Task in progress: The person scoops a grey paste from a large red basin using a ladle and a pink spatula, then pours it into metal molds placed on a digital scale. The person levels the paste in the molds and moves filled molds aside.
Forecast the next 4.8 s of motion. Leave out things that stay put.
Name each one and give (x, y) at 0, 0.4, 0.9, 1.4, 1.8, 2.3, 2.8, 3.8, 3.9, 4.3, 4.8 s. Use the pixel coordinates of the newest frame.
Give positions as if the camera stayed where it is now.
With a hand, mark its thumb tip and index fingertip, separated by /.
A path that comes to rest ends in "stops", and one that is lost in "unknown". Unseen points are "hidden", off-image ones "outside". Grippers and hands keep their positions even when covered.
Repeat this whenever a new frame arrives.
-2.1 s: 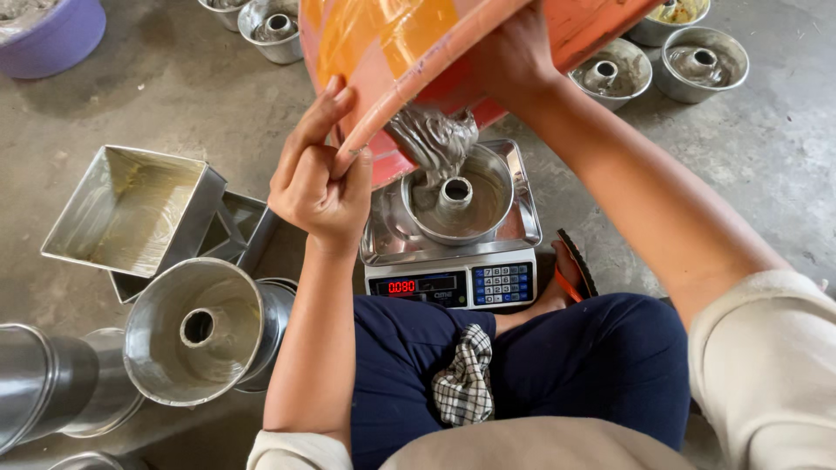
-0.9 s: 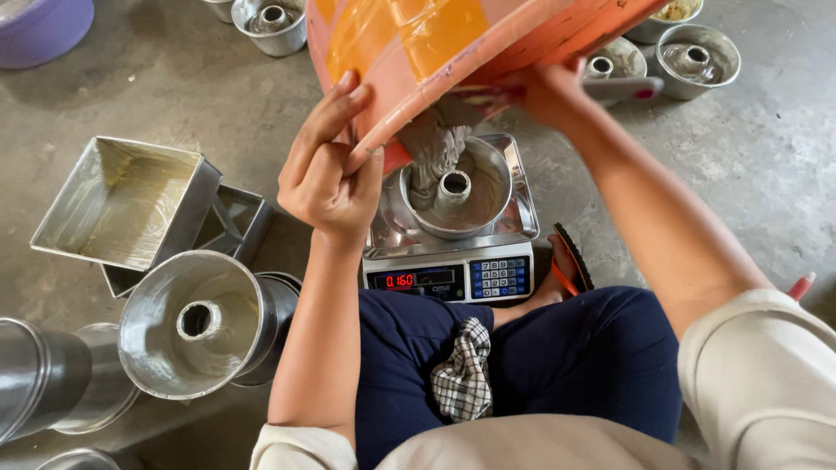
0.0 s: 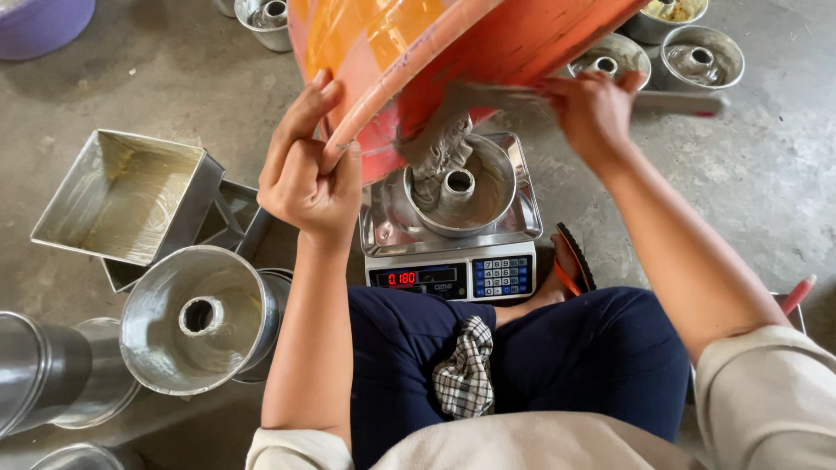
large red basin: (438, 59) (437, 59) (438, 56) (408, 66) (405, 72) (341, 78) (254, 96) (333, 195) (366, 222) (394, 236) (407, 223)
pink spatula with grey handle: (562, 97) (541, 119) (531, 132) (554, 132) (521, 147) (524, 152) (546, 143) (610, 155) (610, 154) (540, 267) (521, 214)
left hand: (330, 118)/(325, 158) (333, 123)/(326, 162) (338, 115)/(336, 158) (279, 110)/(280, 145) (301, 105)/(300, 119) (262, 89)/(259, 111) (164, 104)/(162, 135) (212, 222)/(173, 195) (273, 248)/(254, 267) (411, 309)/(369, 359) (303, 289)/(292, 304)
right hand: (543, 96)/(539, 90) (514, 124)/(503, 117) (518, 135)/(508, 124) (557, 143)/(554, 126) (515, 155)/(507, 141) (520, 160)/(508, 146) (537, 146)/(537, 129) (599, 162)/(594, 135) (591, 157)/(585, 132) (522, 263)/(512, 240) (512, 228)/(498, 221)

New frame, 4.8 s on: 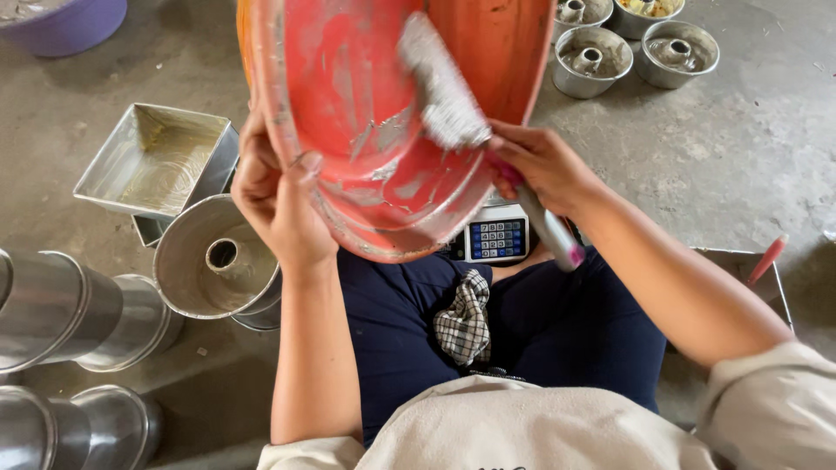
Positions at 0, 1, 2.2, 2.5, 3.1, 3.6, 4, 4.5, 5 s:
large red basin: (392, 111) (420, 139) (410, 96) (344, 75) (308, 66) (373, 8) outside (312, 13) outside
pink spatula with grey handle: (494, 150) (538, 95) (451, 250) (466, 197) (530, 186) (487, 194) (479, 184) (592, 76) (594, 112)
left hand: (316, 160)/(307, 176) (330, 223)/(313, 236) (378, 185)/(356, 214) (291, 129)/(290, 165) (246, 129)/(235, 169) (366, 109)/(344, 136) (309, 42)/(302, 59) (234, 86)/(239, 89) unknown
right hand: (486, 161)/(476, 160) (511, 112)/(485, 99) (431, 227)/(411, 223) (484, 216)/(459, 180) (522, 193)/(521, 172) (475, 195)/(469, 178) (485, 173)/(467, 173) (592, 91)/(592, 73) (586, 117)/(584, 106)

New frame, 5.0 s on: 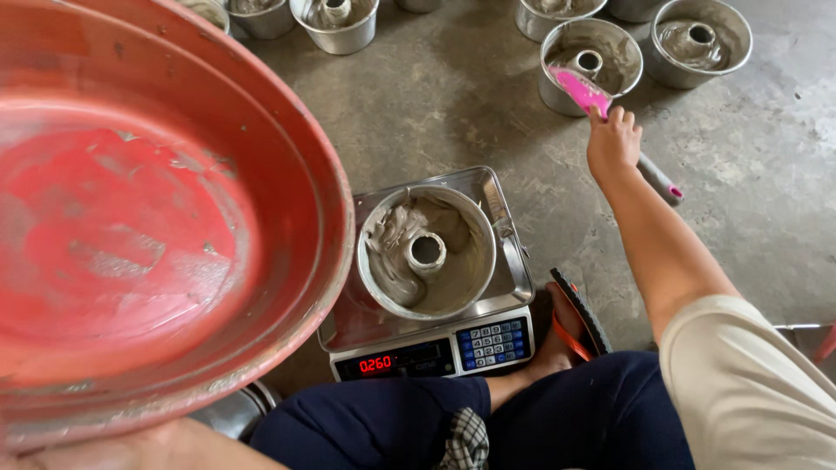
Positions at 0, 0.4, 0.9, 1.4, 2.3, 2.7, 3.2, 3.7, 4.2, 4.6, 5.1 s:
large red basin: (122, 212) (114, 202) (10, 115) (53, 119) outside stops
pink spatula with grey handle: (609, 120) (650, 147) (433, 186) (381, 189) (474, 253) (524, 344) (517, 385) outside outside outside (784, 353)
white ladle spoon: (743, 386) (743, 386) (743, 386) (743, 386) (743, 386) (743, 386) (743, 386) (743, 386) (743, 386) (743, 386) (791, 361)
right hand: (600, 128)/(595, 112) (660, 167)/(650, 142) (448, 163)/(421, 136) (391, 180)/(381, 144) (474, 240)/(471, 200) (515, 326)/(515, 285) (514, 375)/(497, 360) (790, 428)/(772, 384) (776, 420)/(796, 402) (729, 434)/(757, 415) outside

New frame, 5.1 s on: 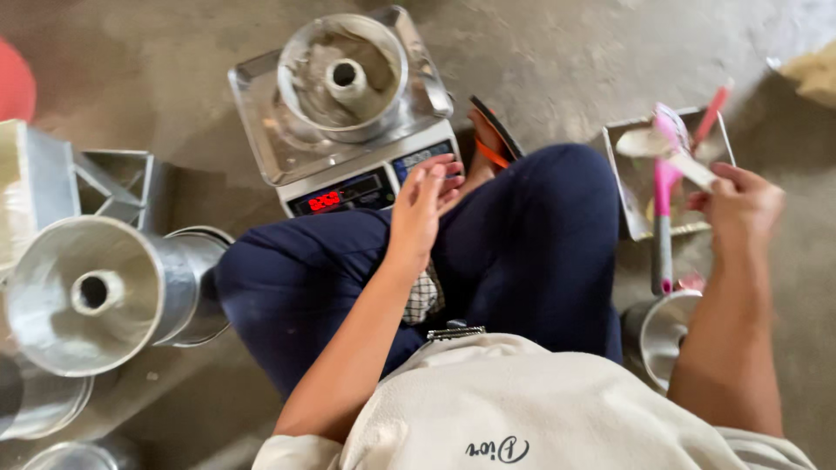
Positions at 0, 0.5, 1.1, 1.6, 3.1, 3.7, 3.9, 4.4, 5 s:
white ladle spoon: (669, 154) (416, 65) (327, 78) (318, 79) (286, 88) (307, 86) (340, 43) (345, 40) (353, 37)
round metal tube mold: (344, 77) (344, 77) (352, 81) (348, 81) (339, 97) (338, 103) (331, 93) (343, 80) (327, 82)
left hand: (438, 168)/(451, 161) (315, 137)/(315, 131) (332, 129)/(312, 110) (337, 133)/(312, 115) (290, 108)/(280, 102) (290, 113)/(281, 108) (308, 145)/(306, 148) (288, 127)/(291, 122) (306, 136)/(312, 141)
right hand: (709, 185)/(704, 170) (458, 92)/(447, 86) (336, 62)/(337, 57) (311, 48)/(322, 41) (303, 65)/(297, 55) (314, 53)/(317, 46) (345, 22)/(358, 22) (357, 20)/(363, 23) (374, 20)/(380, 28)

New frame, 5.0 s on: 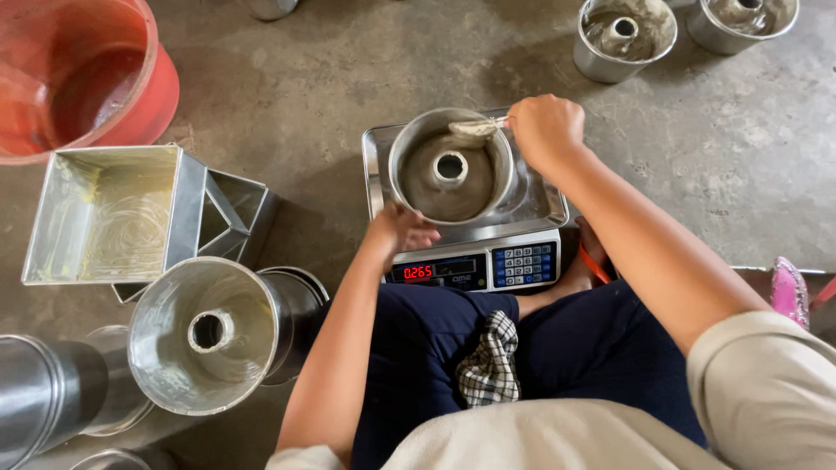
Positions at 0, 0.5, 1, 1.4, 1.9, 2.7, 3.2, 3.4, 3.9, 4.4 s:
white ladle spoon: (481, 127) (472, 134) (449, 142) (483, 155) (519, 176) (468, 195) (490, 179) (507, 161) (531, 21) outside
round metal tube mold: (449, 167) (447, 173) (444, 179) (438, 173) (432, 178) (432, 178) (435, 174) (445, 170) (459, 60) outside
left hand: (410, 206)/(412, 209) (403, 196)/(397, 197) (390, 177)/(382, 170) (432, 218)/(425, 221) (421, 241)/(423, 238) (383, 237)/(384, 233) (411, 213)/(395, 211) (412, 197)/(406, 196) (438, 86)/(441, 86) (528, 87)/(510, 72)
right hand: (509, 121)/(512, 126) (494, 132)/(496, 135) (472, 134)/(470, 135) (508, 158)/(513, 161) (557, 202)/(542, 207) (499, 235)/(478, 237) (517, 219)/(494, 219) (532, 198)/(508, 199) (548, 65)/(524, 66) (610, 16)/(606, 14)

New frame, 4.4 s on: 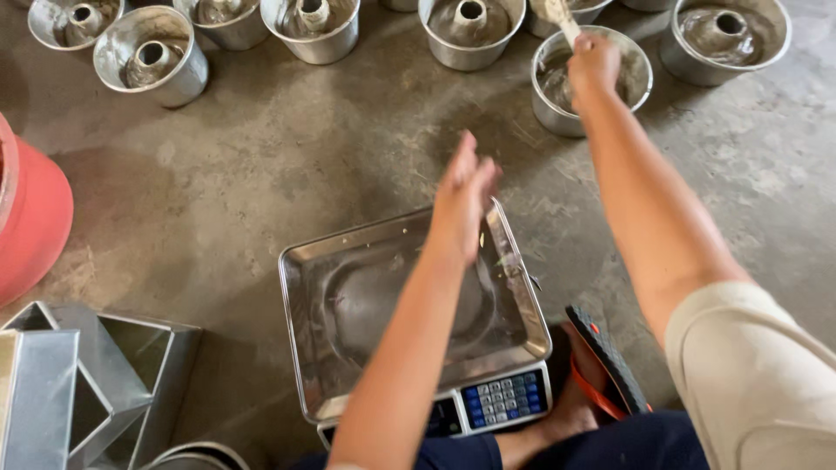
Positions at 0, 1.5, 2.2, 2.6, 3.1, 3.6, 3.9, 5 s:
white ladle spoon: (564, 18) (521, 133) outside outside outside outside outside outside
left hand: (486, 163)/(460, 136) (432, 278)/(429, 243) outside/(426, 442) outside outside outside outside outside
right hand: (580, 40)/(575, 37) (571, 172)/(529, 178) outside outside outside outside outside (583, 455)/(491, 411)

